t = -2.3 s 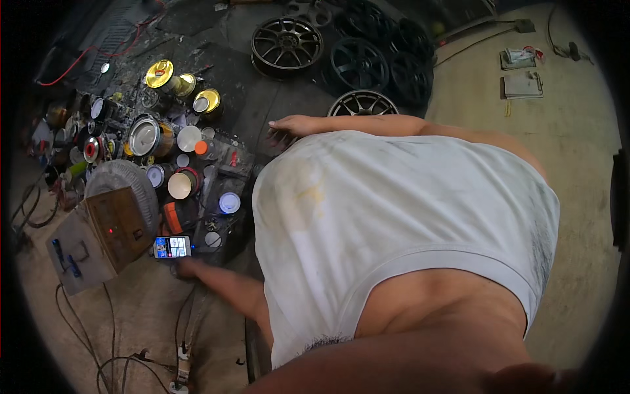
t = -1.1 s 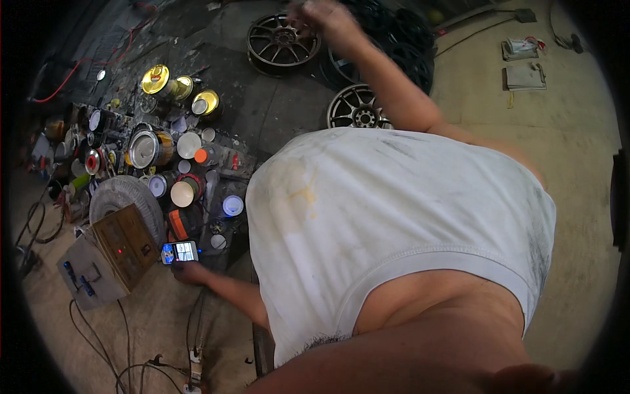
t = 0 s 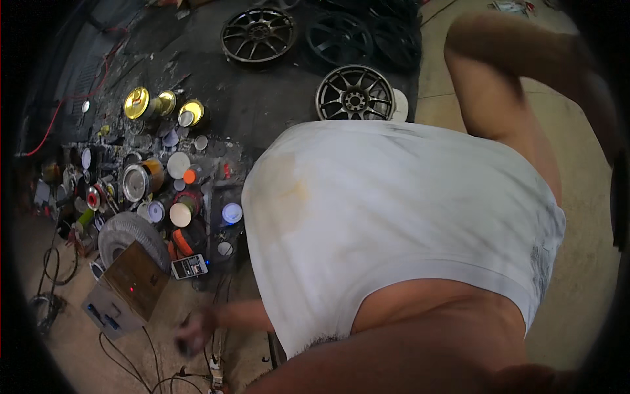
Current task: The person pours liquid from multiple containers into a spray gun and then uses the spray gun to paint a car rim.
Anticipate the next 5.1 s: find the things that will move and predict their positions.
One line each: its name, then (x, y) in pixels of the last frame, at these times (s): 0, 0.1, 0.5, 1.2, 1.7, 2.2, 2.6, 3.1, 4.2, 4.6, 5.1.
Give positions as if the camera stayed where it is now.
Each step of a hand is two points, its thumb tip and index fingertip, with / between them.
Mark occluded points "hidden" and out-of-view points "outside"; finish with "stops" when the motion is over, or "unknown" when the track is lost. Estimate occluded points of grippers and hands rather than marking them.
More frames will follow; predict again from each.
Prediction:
left hand: (192, 298)/(184, 305) (192, 289)/(182, 294) (200, 241)/(184, 237) unknown

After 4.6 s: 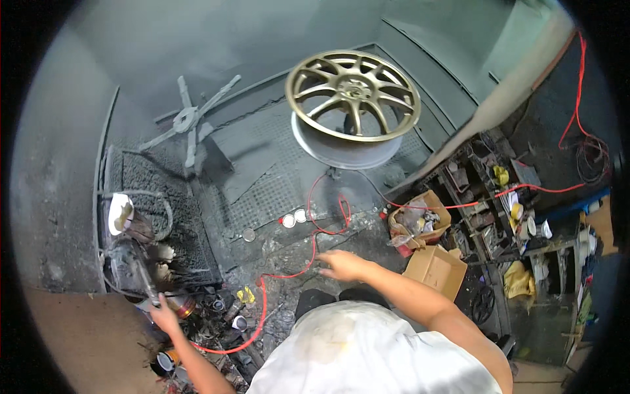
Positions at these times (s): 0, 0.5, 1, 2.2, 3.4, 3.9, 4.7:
spray gun with white paper strainer: (133, 241) (323, 203) (456, 136) (382, 62) (477, 181) (485, 184) (470, 191)
bronze car rim: (352, 100) (352, 100) (352, 100) (353, 93) (375, 101) stops
left hand: (161, 293)/(152, 298) (319, 280)/(304, 278) (428, 265)/(414, 245) (339, 113)/(336, 93) (353, 171)/(352, 160) (356, 162)/(357, 141) (338, 161)/(343, 142)
right hand: (323, 274)/(319, 258) (322, 253)/(325, 231) (435, 166)/(437, 146) (374, 94)/(370, 92) (448, 219)/(438, 209) (457, 213)/(454, 205) (437, 232)/(435, 221)

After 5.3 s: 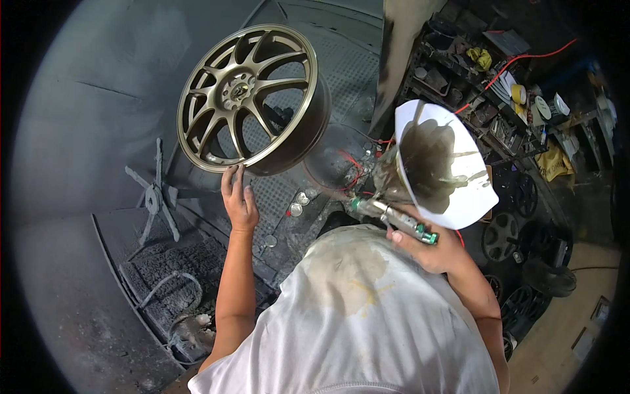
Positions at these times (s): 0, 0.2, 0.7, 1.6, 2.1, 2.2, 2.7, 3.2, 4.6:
spray gun with white paper strainer: (411, 185) (431, 169) (424, 182) (408, 198) (446, 195) (431, 190) (326, 232) (295, 288) (288, 324)
bronze car rim: (250, 98) (249, 99) (248, 99) (250, 114) (251, 118) (248, 121) (265, 124) stops
left hand: (247, 186)/(242, 167) (242, 187)/(238, 168) (215, 184)/(217, 172) (253, 196)/(249, 183) (259, 206)/(253, 191) (264, 217)/(255, 201) (331, 318)/(329, 312) (327, 356)/(329, 357) (285, 375)/(292, 382)
right hand: (399, 230)/(399, 202) (415, 212)/(417, 184) (404, 229)/(403, 196) (387, 243)/(391, 219) (409, 229)/(413, 206) (402, 233)/(405, 208) (350, 262)/(343, 250) (323, 302)/(314, 294) (313, 337)/(305, 331)

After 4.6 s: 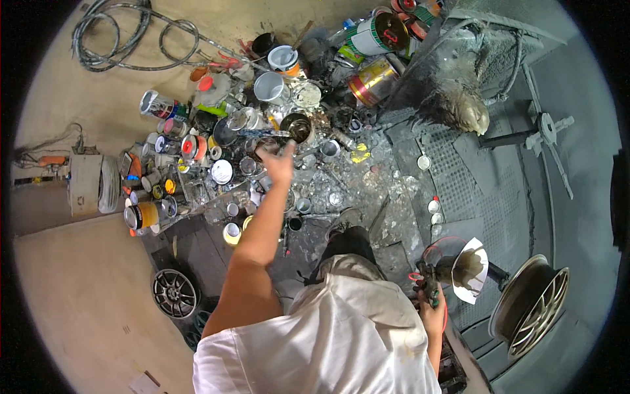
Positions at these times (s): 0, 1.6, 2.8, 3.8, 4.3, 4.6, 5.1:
spray gun with white paper strainer: (448, 274) (442, 283) (433, 273) (415, 269) (384, 249) (382, 251) (390, 260)
open paint tin with stir stick: (295, 128) (475, 323) (474, 324) (293, 124) stops
left hand: (291, 140)/(268, 141) (445, 317)/(494, 316) (444, 318)/(494, 306) (312, 131)/(281, 119) (279, 235)/(278, 239) (266, 232)/(261, 228) (259, 234)/(259, 230)
right hand: (420, 294)/(426, 282) (423, 312)/(429, 302) (411, 305)/(419, 288) (392, 287)/(396, 276) (364, 269)/(362, 259) (365, 273)/(364, 257) (375, 280)/(371, 265)

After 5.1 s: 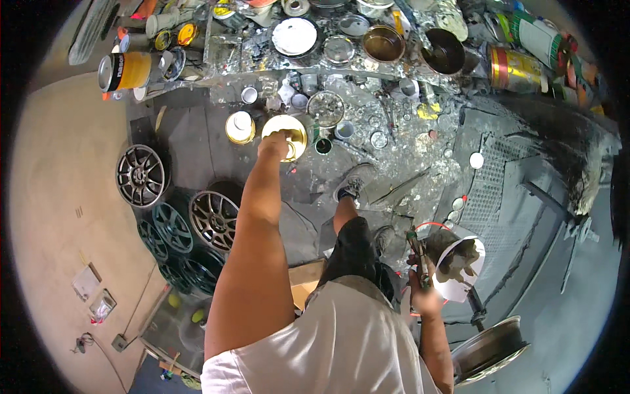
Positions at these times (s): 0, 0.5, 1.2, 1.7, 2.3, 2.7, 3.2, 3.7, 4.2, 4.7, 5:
spray gun with white paper strainer: (443, 262) (425, 277) (446, 290) (449, 305) (446, 296) (440, 295) (427, 283) (403, 267) (429, 281) (435, 282) (432, 273)
green and white can with gold top: (285, 138) (341, 175) (519, 338) (511, 348) (519, 340) (522, 337) (510, 326) (418, 223) (295, 156) (292, 134) (290, 135)
left hand: (282, 142)/(282, 136) (338, 174)/(334, 169) (500, 325)/(509, 328) (497, 332)/(501, 335) (501, 324)/(506, 327) (502, 319)/(509, 322) (487, 303)/(496, 303) (404, 216)/(398, 194) (287, 162)/(294, 148) (277, 141)/(281, 133) (300, 158)/(304, 149)
right hand: (415, 273)/(421, 256) (405, 292)/(409, 280) (413, 311)/(420, 299) (414, 322)/(416, 314) (413, 317)/(419, 306) (410, 316)/(416, 307) (402, 308)/(409, 295) (390, 292)/(393, 280) (404, 293)/(410, 279) (402, 291)/(413, 275) (398, 284)/(411, 268)

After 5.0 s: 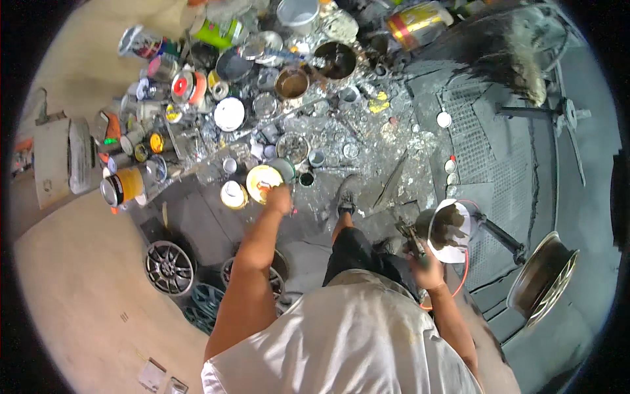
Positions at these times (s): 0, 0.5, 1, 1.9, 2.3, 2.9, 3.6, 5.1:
spray gun with white paper strainer: (435, 236) (423, 215) (491, 271) (483, 353) (487, 354) (476, 363) (483, 368) (475, 361)
left hand: (287, 198)/(288, 189) (396, 204)/(394, 208) (469, 255)/(465, 257) (494, 317)/(489, 311) (548, 297)/(549, 295) (544, 289)/(548, 291) (559, 267)/(559, 267) (547, 280)/(552, 282)
right hand: (410, 260)/(415, 241) (405, 253)/(415, 229) (465, 290)/(474, 277) (479, 352)/(477, 347) (490, 349)/(487, 342) (478, 355)/(477, 352) (485, 366)/(486, 358) (480, 352)/(477, 348)

